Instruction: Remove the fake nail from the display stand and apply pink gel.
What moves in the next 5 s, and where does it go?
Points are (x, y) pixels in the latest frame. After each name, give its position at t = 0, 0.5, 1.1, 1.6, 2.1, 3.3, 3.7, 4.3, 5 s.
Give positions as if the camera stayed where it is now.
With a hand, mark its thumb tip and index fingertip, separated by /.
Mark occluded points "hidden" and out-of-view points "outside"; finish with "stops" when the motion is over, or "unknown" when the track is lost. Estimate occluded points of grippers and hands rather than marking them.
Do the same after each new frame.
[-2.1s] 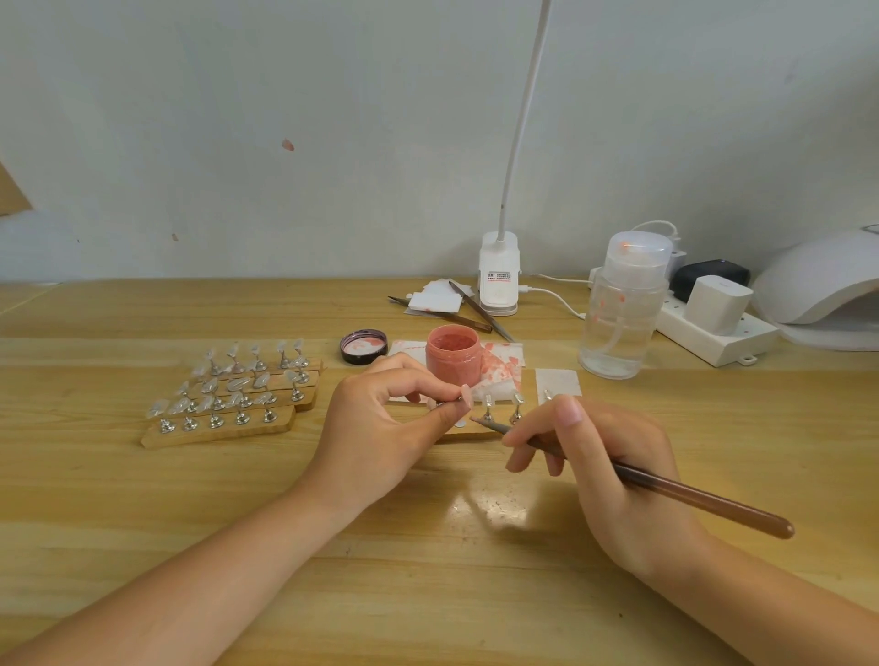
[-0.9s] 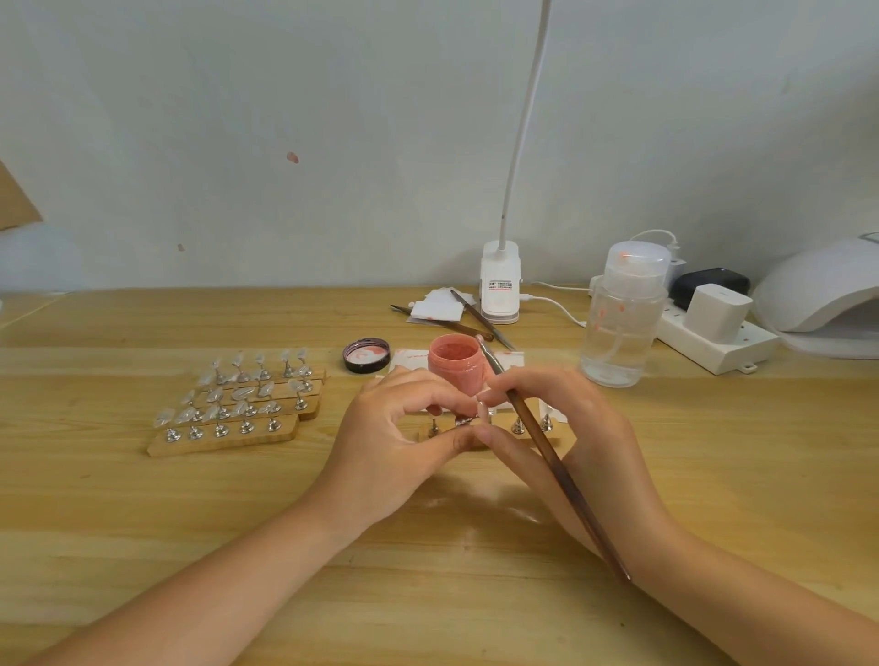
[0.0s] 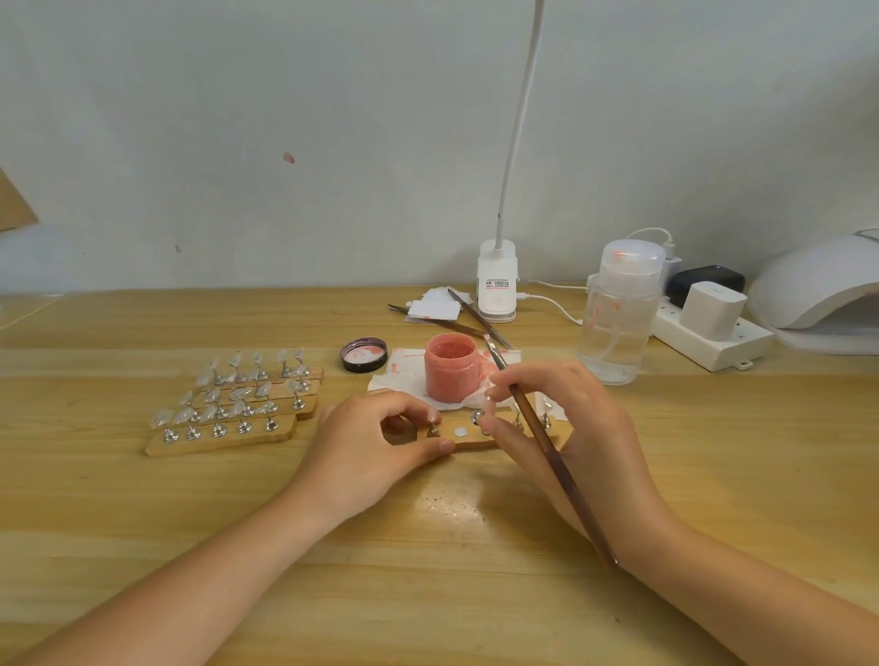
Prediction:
brown-handled nail brush: (551, 452) (540, 461) (582, 475) (594, 484) (553, 431) (561, 459) (555, 471) (563, 462) (603, 297)
fake nail on metal peg: (485, 412) (479, 419) (471, 419) (464, 419) stops
fake nail on metal peg: (484, 419) (484, 419) (484, 419) (484, 419) (484, 419) (498, 410) (482, 419) (467, 410) (438, 382)
left hand: (463, 440)/(449, 421) (467, 438)/(465, 416) (470, 436)/(465, 415) (466, 437)/(463, 416) (464, 436)/(451, 386) (504, 442)/(468, 401) (492, 430)/(470, 419) (478, 414)/(473, 417) (454, 394)/(460, 382)
right hand: (473, 422)/(485, 385) (472, 433)/(476, 394) (517, 395)/(473, 441) (520, 405)/(473, 459) (488, 432)/(495, 379) (488, 422)/(502, 375) (472, 436)/(489, 387) (478, 422)/(495, 382) (537, 255)/(505, 309)

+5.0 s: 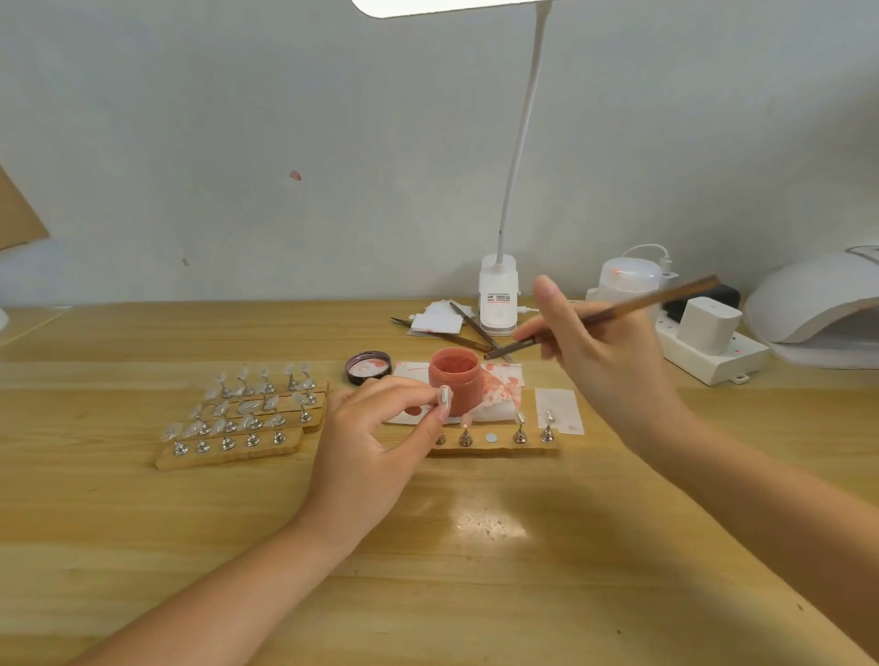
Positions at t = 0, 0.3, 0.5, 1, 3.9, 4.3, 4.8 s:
brown-handled nail brush: (602, 317) (518, 290) (493, 298) (488, 305) (627, 501) (634, 500) (671, 503)
fake nail on metal peg: (444, 398) (440, 394) (441, 395) (441, 395) (473, 426) (474, 428) (480, 432)
left hand: (458, 410)/(464, 399) (450, 403)/(459, 391) (450, 402)/(457, 392) (448, 402)/(455, 394) (469, 438)/(484, 412) (469, 438)/(484, 414) (467, 438)/(489, 423)
right hand: (538, 276)/(507, 327) (466, 278)/(476, 307) (436, 295)/(470, 325) (431, 308)/(477, 331) (540, 425)/(491, 463) (568, 420)/(501, 458) (593, 411)/(521, 459)

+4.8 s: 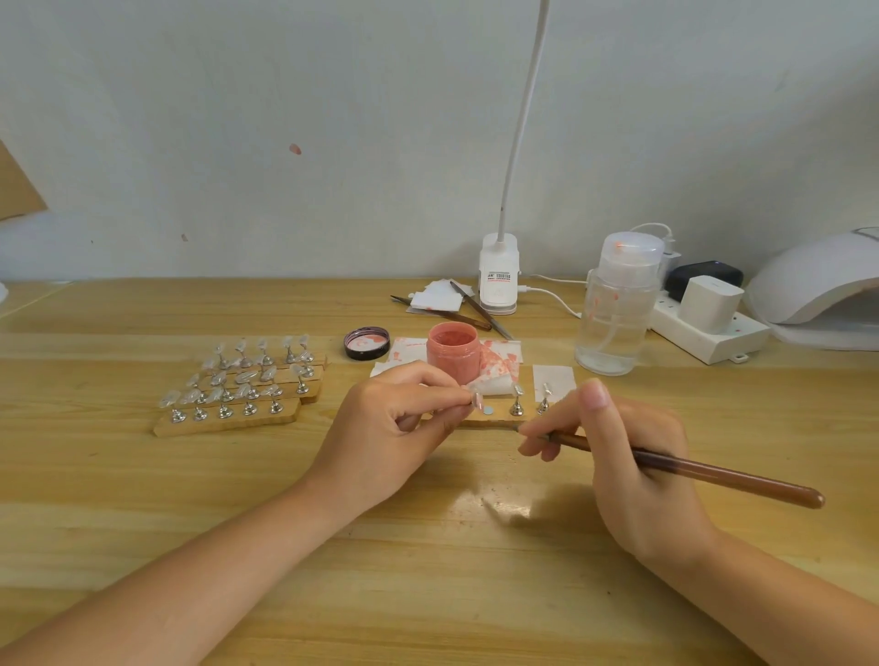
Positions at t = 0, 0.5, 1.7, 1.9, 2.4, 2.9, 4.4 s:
brown-handled nail brush: (665, 463) (751, 458) (717, 475) (709, 467) (719, 474) (720, 473) (751, 469)
fake nail on metal peg: (477, 401) (539, 439) stops
left hand: (464, 408)/(486, 391) (535, 452)/(558, 447) (530, 452)/(555, 445) (529, 453)/(553, 446) (528, 453)/(567, 450) (526, 451)/(563, 445) (550, 449)/(546, 453)
right hand: (590, 373)/(516, 424) (671, 374)/(596, 419) (632, 404)/(572, 461) (627, 397)/(569, 443) (624, 404)/(575, 464) (625, 397)/(572, 448) (664, 386)/(592, 439)

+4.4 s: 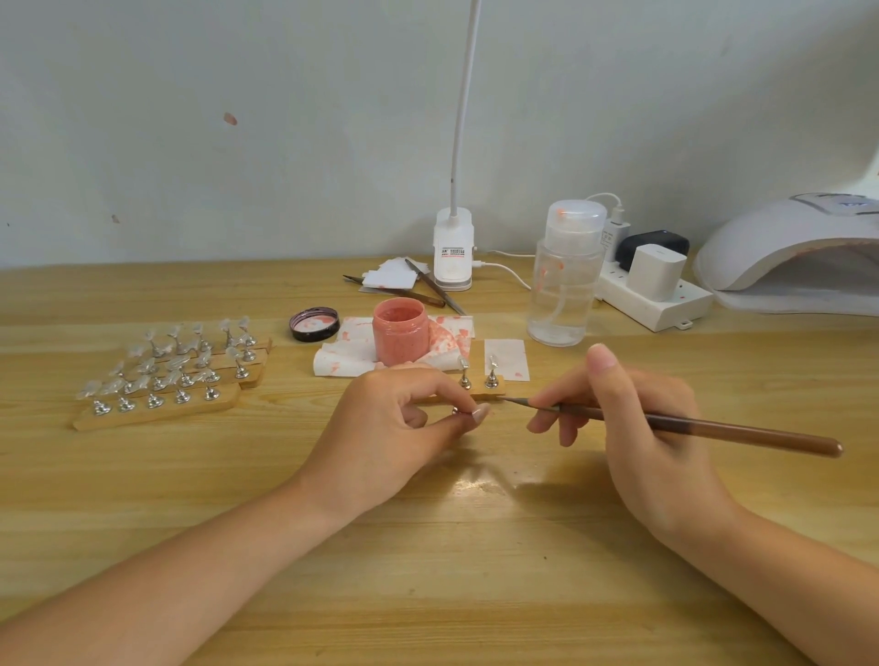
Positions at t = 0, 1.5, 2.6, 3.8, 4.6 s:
brown-handled nail brush: (673, 424) (635, 436) (652, 434) (652, 429) (643, 427)
right hand: (591, 346)/(526, 405) (543, 369)/(511, 412) (572, 360)/(520, 426) (571, 356)/(515, 415) (568, 356)/(513, 413)

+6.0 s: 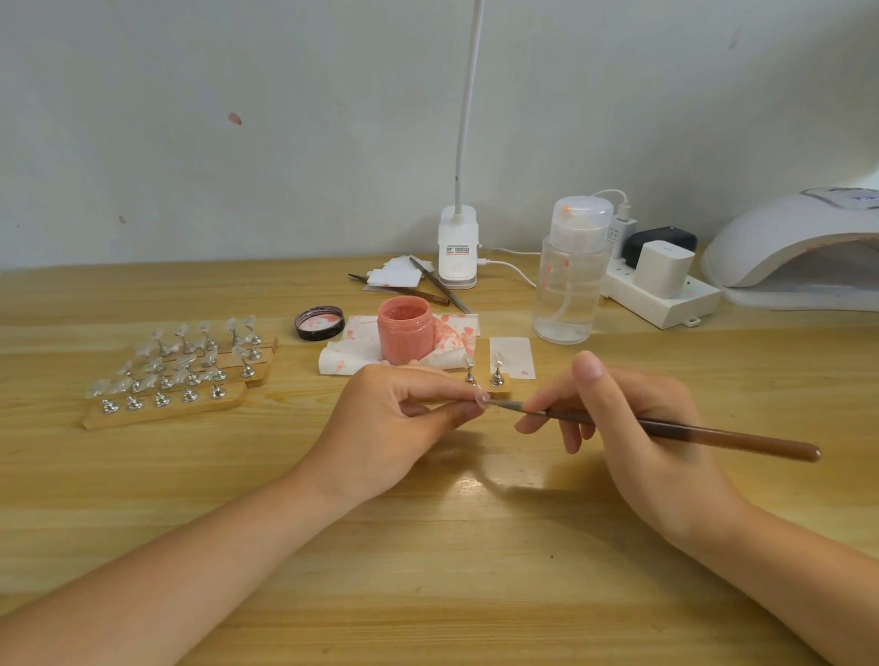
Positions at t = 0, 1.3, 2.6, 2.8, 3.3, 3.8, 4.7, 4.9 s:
brown-handled nail brush: (652, 427) (666, 431) (669, 418) (592, 430) (588, 448) (566, 396) (499, 384) (549, 399)
wooden nail display stand: (477, 384) (477, 384) (477, 384) (477, 384) (477, 384) (477, 384) (422, 380) (421, 377)
fake nail on metal peg: (481, 398) (481, 402) (484, 396) (488, 403) (494, 411) (478, 362) (432, 369) (432, 369)
left hand: (485, 412)/(498, 400) (477, 415)/(499, 405) (489, 411)/(503, 396) (496, 420)/(514, 396) (507, 431)/(519, 400) (401, 391)/(372, 370) (399, 396)/(394, 373) (399, 392)/(395, 371)
right hand: (580, 355)/(520, 410) (584, 359)/(528, 423) (583, 336)/(535, 365) (489, 423)/(497, 374) (476, 434)/(494, 397) (481, 365)/(486, 339) (434, 359)/(442, 339) (483, 321)/(427, 352)

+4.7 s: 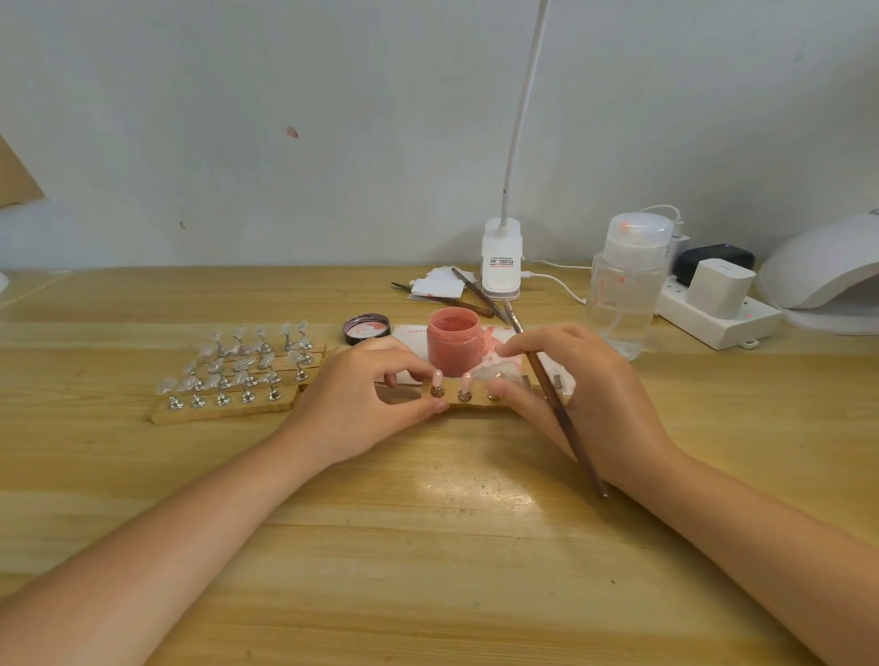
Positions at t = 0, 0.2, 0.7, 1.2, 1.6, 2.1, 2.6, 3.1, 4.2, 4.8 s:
brown-handled nail brush: (555, 401) (619, 422) (580, 419) (577, 417) (588, 427) (618, 414) (616, 409) (613, 374) (581, 390) (587, 387)
fake nail on metal peg: (523, 387) (523, 387) (523, 387) (523, 387) (523, 387) (523, 387) (523, 387) (523, 387) (521, 375) (518, 361)
left hand: (449, 407)/(447, 385) (450, 404)/(450, 384) (457, 407)/(453, 380) (457, 406)/(454, 381) (453, 406)/(453, 382) (457, 406)/(452, 380) (456, 407)/(452, 378) (454, 411)/(448, 389) (446, 403)/(442, 383) (466, 374)/(421, 349)
right hand: (490, 373)/(496, 353) (554, 340)/(487, 367) (502, 359)/(479, 385) (509, 362)/(478, 399) (506, 366)/(475, 407) (545, 348)/(503, 395) (551, 345)/(502, 381) (541, 337)/(528, 337) (515, 382)/(519, 354) (500, 372)/(521, 337)

